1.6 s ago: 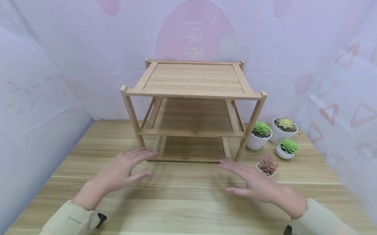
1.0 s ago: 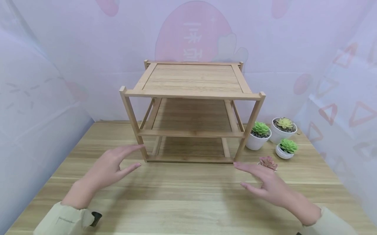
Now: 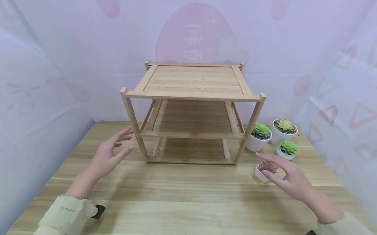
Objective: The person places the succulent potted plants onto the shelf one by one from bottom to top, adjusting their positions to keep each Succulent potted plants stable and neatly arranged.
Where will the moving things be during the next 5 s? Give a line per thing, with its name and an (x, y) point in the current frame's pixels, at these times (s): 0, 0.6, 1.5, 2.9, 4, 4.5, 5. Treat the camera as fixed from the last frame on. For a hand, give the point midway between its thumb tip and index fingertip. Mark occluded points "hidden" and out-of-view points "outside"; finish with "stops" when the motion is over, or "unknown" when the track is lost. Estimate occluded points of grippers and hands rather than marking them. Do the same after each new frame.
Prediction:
pink succulent in square white pot: (266, 171) (266, 171) (266, 171) (264, 171) (260, 169) (251, 169) (240, 163)
left hand: (128, 137) (126, 124) (130, 117) stops
right hand: (255, 163) (266, 158) (264, 169) (261, 171) (254, 167) (248, 167) (238, 163)

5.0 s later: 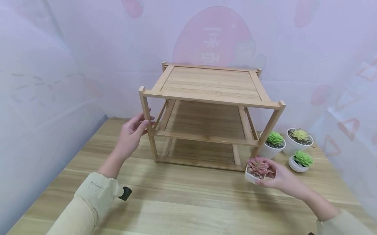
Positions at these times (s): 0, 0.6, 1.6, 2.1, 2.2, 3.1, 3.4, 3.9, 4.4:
pink succulent in square white pot: (256, 170) (241, 170) (225, 165) (220, 162) (219, 161) (208, 154) (206, 153) (201, 150) (196, 149)
right hand: (249, 169) (233, 168) (220, 164) (215, 163) (214, 162) (204, 155) (201, 154) (197, 147) (194, 143)

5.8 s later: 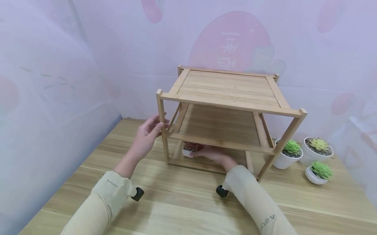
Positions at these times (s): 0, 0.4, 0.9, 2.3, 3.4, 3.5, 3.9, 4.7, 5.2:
right hand: (186, 146) (185, 147) (180, 148) (187, 148) (196, 152) (196, 154) (197, 159) (212, 175) (224, 174)

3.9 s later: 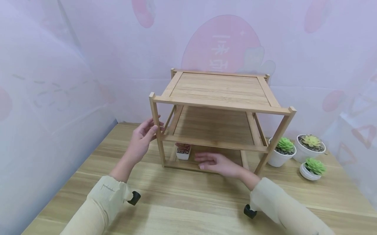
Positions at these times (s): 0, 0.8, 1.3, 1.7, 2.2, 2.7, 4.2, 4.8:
right hand: (193, 161) (208, 175) (219, 174) (228, 178) (245, 182) (268, 179) (323, 165) (336, 166)

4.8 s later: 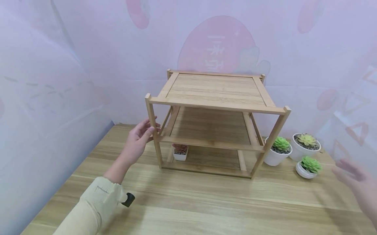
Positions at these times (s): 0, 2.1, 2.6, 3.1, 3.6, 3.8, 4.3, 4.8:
green succulent in small round white pot: (309, 168) (309, 168) (309, 167) (310, 168) (311, 166) (309, 167) (306, 167) (300, 169)
right hand: (331, 164) (305, 168) (301, 169) (301, 167) (304, 166) (303, 167) (299, 166) (293, 169)

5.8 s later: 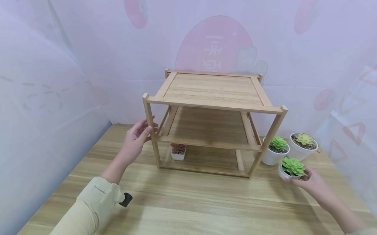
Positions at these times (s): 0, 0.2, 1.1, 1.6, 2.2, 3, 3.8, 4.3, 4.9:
green succulent in small round white pot: (292, 170) (291, 171) (279, 179) (269, 180) (254, 181) (236, 180) (220, 176) (215, 173) (210, 167)
right hand: (284, 171) (284, 173) (274, 182) (261, 181) (246, 181) (230, 182) (214, 177) (210, 172) (205, 168)

